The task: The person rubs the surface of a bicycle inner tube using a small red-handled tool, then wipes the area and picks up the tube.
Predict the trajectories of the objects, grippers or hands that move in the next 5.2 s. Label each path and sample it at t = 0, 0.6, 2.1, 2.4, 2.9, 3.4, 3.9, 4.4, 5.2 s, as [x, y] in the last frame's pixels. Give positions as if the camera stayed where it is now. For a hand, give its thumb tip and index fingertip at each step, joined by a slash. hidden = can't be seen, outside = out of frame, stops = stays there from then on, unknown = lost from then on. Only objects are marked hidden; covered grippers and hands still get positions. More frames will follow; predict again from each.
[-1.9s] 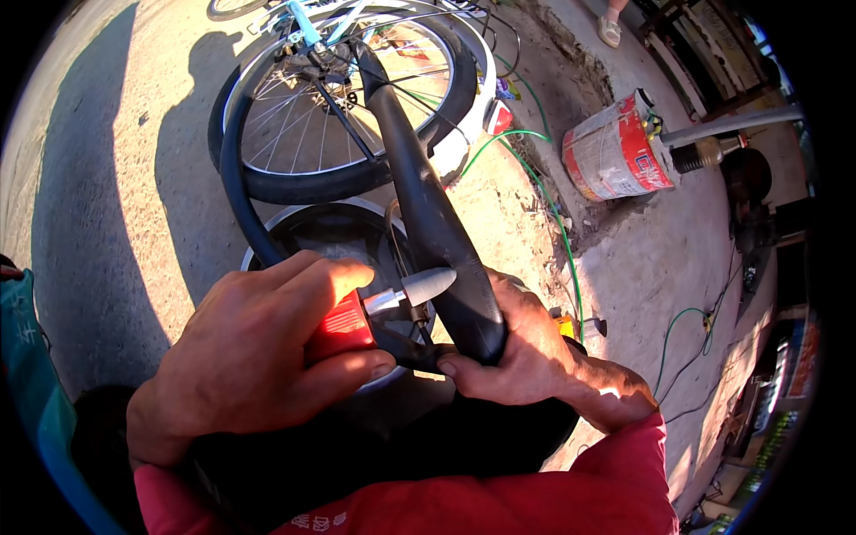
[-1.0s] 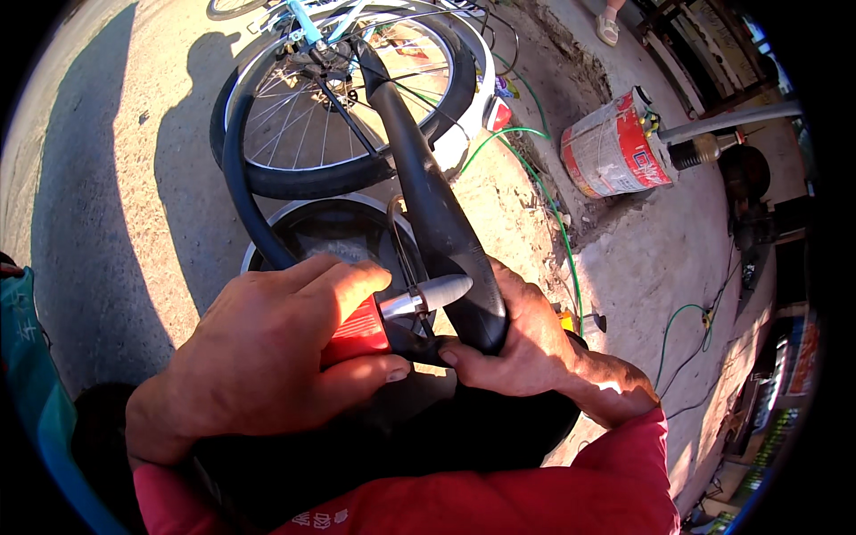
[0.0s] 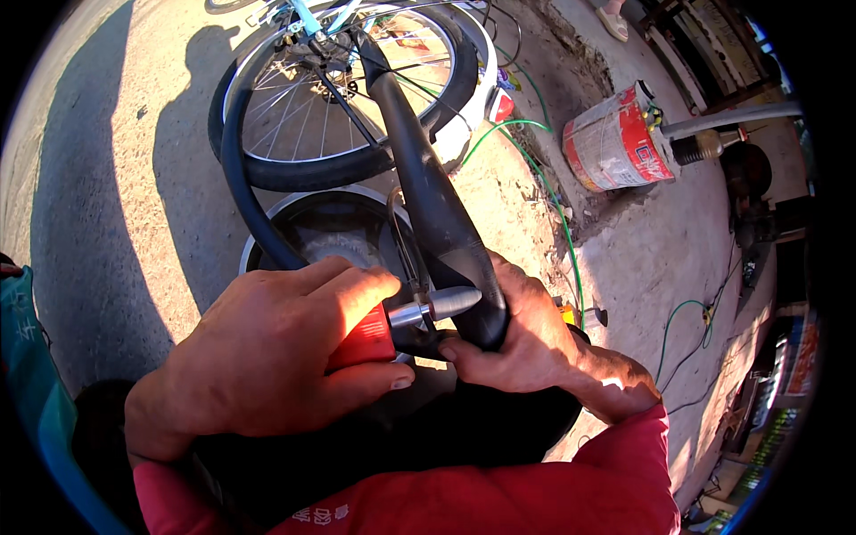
red rotary grinding tool: [368, 333] [352, 312] [365, 326] [343, 308] [349, 308] [358, 333] [352, 328] [361, 326] [368, 333]
black bicycle inner tube: [439, 221] [445, 219] [437, 217] [458, 213] [452, 215] stops
left hand: [386, 382]/[382, 286] [384, 369]/[372, 272] [380, 370]/[377, 274] [355, 353]/[356, 259] [382, 361]/[367, 267] [381, 385]/[374, 285] [376, 380]/[366, 279] [384, 382]/[377, 279] [391, 387]/[384, 287]

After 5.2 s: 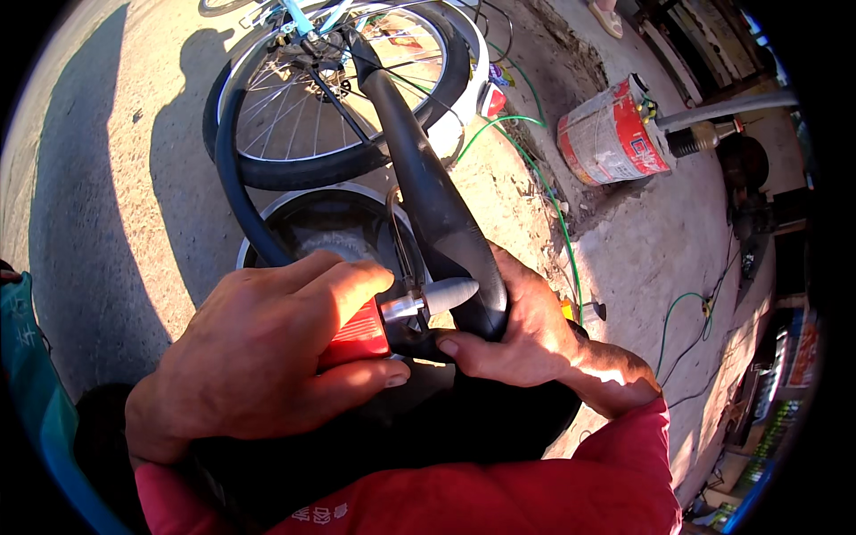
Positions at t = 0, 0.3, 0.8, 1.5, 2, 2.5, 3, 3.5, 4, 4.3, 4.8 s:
red rotary grinding tool: [361, 328] [346, 330] [353, 334] [366, 326] [356, 330] [358, 317] [365, 307] [350, 295] [359, 305] [356, 304] [349, 296]
left hand: [385, 382]/[376, 282] [372, 381]/[368, 281] [380, 387]/[371, 284] [383, 381]/[383, 278] [378, 383]/[371, 284] [373, 356]/[373, 261] [384, 351]/[380, 255] [369, 345]/[367, 246] [380, 353]/[375, 253] [373, 354]/[371, 254] [372, 349]/[365, 253]

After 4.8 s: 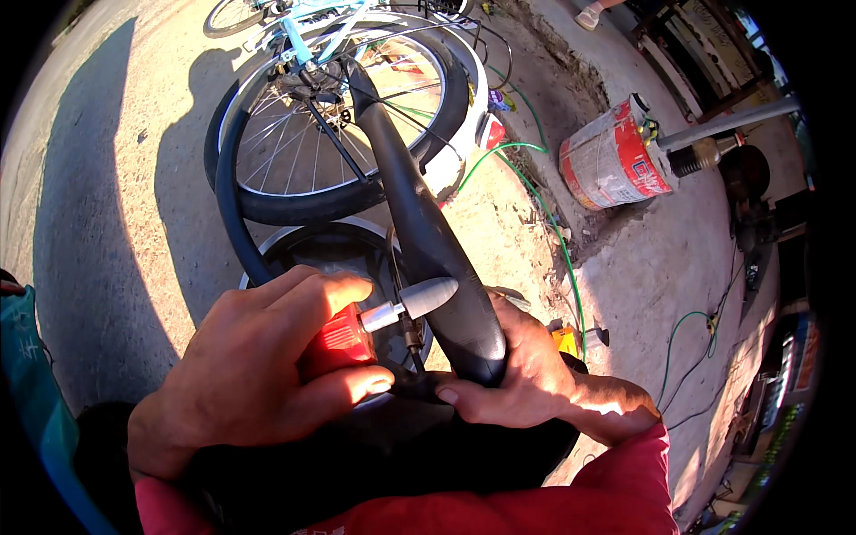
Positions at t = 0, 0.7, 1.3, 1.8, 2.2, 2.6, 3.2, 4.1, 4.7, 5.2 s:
red rotary grinding tool: [344, 340] [332, 335] [348, 355] [332, 342] [336, 362] [337, 366] [351, 382] [344, 356] [344, 347] [347, 341]
left hand: [366, 390]/[359, 299] [357, 387]/[345, 285] [362, 397]/[359, 307] [349, 397]/[334, 306] [362, 416]/[346, 321] [364, 419]/[350, 322] [378, 431]/[367, 334] [369, 409]/[363, 316] [363, 394]/[364, 304] [370, 395]/[367, 300]

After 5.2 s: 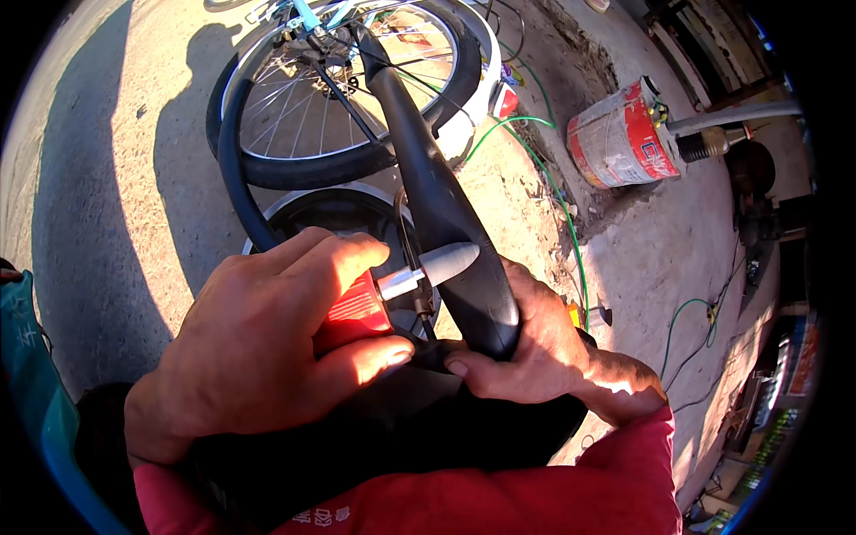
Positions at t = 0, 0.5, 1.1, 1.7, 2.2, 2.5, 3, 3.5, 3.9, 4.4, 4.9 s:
red rotary grinding tool: [360, 306] [361, 307] [335, 315] [362, 302] [336, 324] [361, 345] [363, 332] [354, 316] [338, 308] [352, 309] [362, 312]
left hand: [383, 365]/[382, 262] [382, 359]/[380, 258] [354, 362]/[348, 266] [375, 353]/[373, 252] [365, 375]/[350, 273] [374, 384]/[377, 287] [387, 387]/[383, 284] [378, 378]/[374, 275] [360, 358]/[351, 258] [378, 369]/[370, 266] [382, 369]/[379, 263]

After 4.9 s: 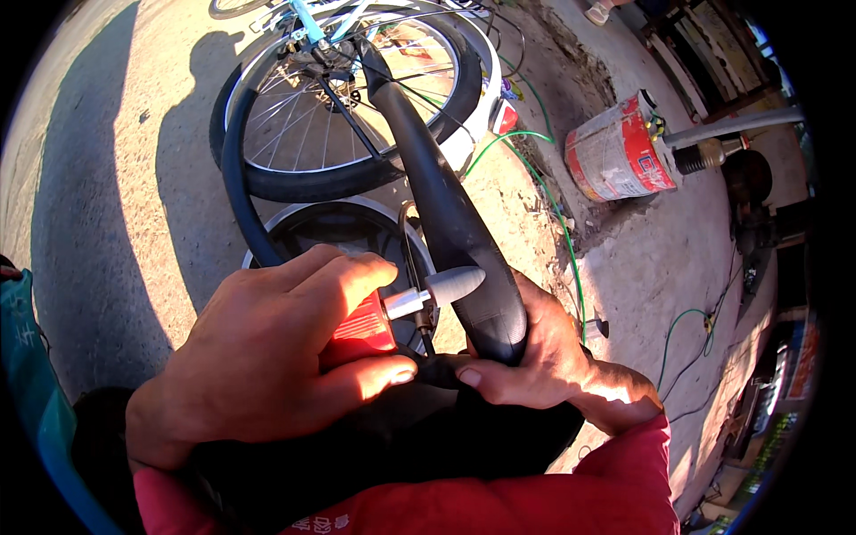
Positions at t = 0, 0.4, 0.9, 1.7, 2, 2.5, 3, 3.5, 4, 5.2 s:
red rotary grinding tool: [364, 325] [373, 345] [328, 312] [132, 257] [164, 297] [205, 331] [195, 334] stops
black bicycle inner tube: [455, 230] [452, 230] [466, 227] [493, 158] [499, 141] [521, 134] [488, 99] [471, 115] [463, 130] [443, 123]
left hand: [384, 380]/[382, 278] [388, 382]/[390, 282] [363, 388]/[348, 258] [162, 246]/[158, 232] [176, 283]/[173, 283] [218, 325]/[199, 318] [199, 318]/[181, 308] [264, 191]/[266, 185] [322, 244]/[324, 225] [360, 255]/[364, 240]
right hand: [461, 377]/[446, 268] [461, 378]/[443, 270] [467, 376]/[454, 269] [522, 308]/[525, 253] [538, 285]/[533, 226] [548, 268]/[543, 208] [493, 239]/[481, 169] [458, 241]/[460, 178] [451, 260]/[455, 195] [438, 253]/[436, 185]

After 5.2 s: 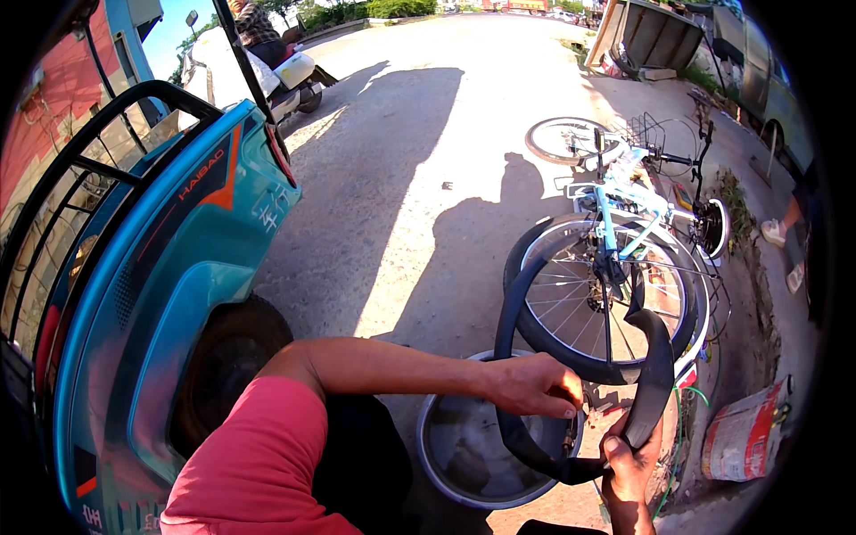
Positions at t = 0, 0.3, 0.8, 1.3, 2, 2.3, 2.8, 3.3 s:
black bicycle inner tube: [658, 366] [659, 362] [653, 362] [686, 396] [649, 343] [640, 340] [635, 340] [643, 350]
left hand: [569, 413]/[573, 407] [571, 414]/[574, 408] [567, 396]/[578, 385] [610, 365]/[634, 324] [642, 264]/[647, 242] [637, 283]/[644, 248] [612, 310]/[632, 285] [567, 413]/[596, 387]
right hand: [608, 438]/[631, 401] [612, 434]/[637, 394] [599, 425]/[632, 379] [639, 455]/[661, 412] [628, 404]/[628, 390] [599, 406]/[610, 397] [581, 413]/[591, 399] [594, 409]/[598, 395]

